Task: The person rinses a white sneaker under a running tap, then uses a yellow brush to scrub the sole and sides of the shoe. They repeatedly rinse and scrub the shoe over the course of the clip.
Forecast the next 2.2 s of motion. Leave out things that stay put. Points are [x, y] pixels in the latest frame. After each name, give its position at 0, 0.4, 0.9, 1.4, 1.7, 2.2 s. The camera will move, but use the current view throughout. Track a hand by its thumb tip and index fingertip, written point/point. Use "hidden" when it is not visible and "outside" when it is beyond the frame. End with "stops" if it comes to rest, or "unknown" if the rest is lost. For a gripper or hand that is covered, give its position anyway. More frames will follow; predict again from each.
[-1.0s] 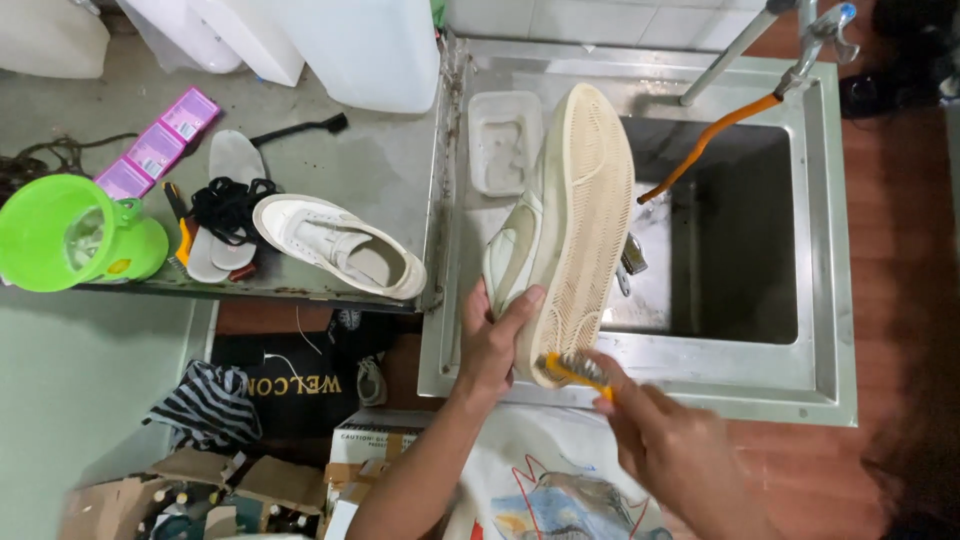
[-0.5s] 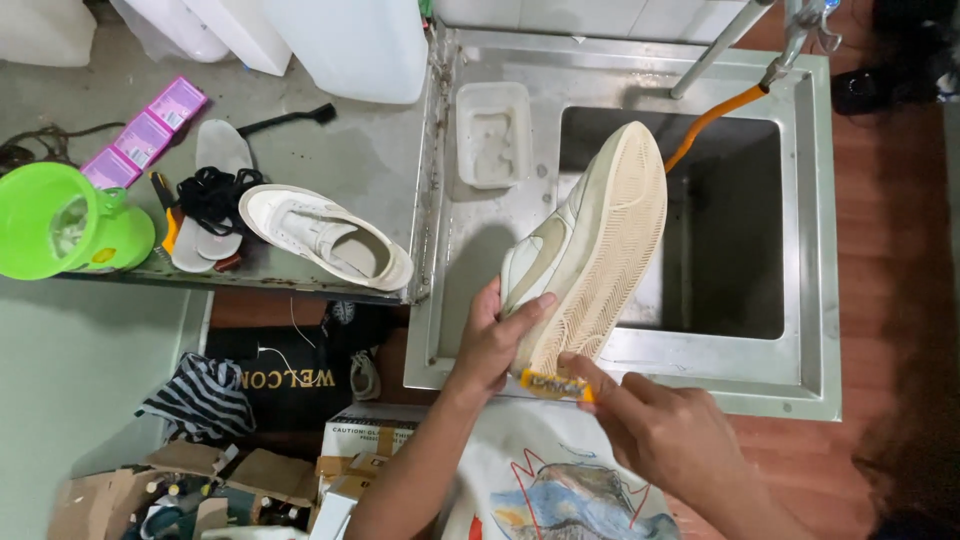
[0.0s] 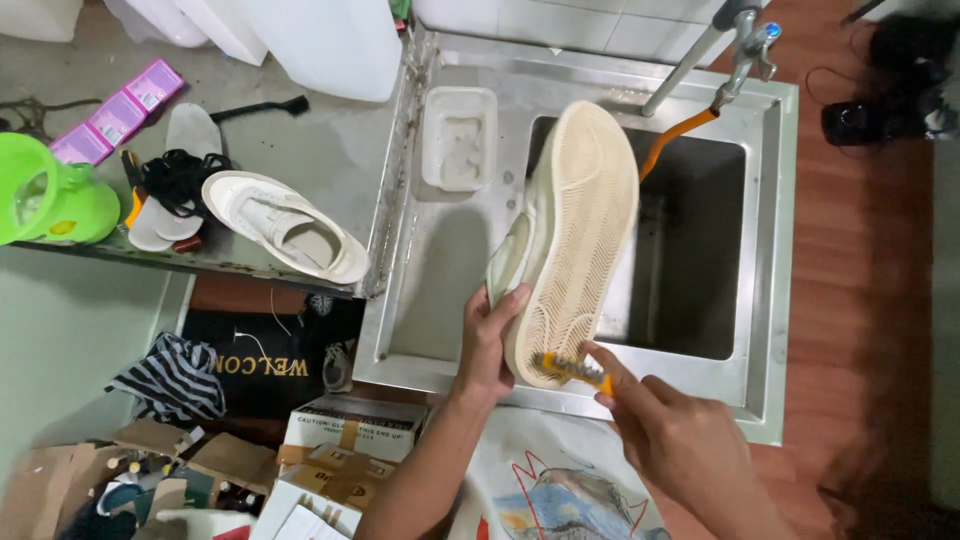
white sneaker with beige sole: [570, 245] [570, 228] [580, 220] [593, 213] [607, 229] [628, 238]
yellow scrub brush: [576, 370] [638, 367] [639, 358] [644, 330] [684, 298] [677, 341]
left hand: [525, 290]/[533, 271] [564, 320]/[539, 274] [578, 316]/[544, 262] [581, 310]/[555, 260] [605, 310]/[576, 267] [626, 291]/[606, 265]
right hand: [607, 403]/[596, 349] [666, 408]/[651, 349] [670, 392]/[653, 334] [672, 365]/[664, 305] [707, 330]/[703, 301] [703, 356]/[678, 313]

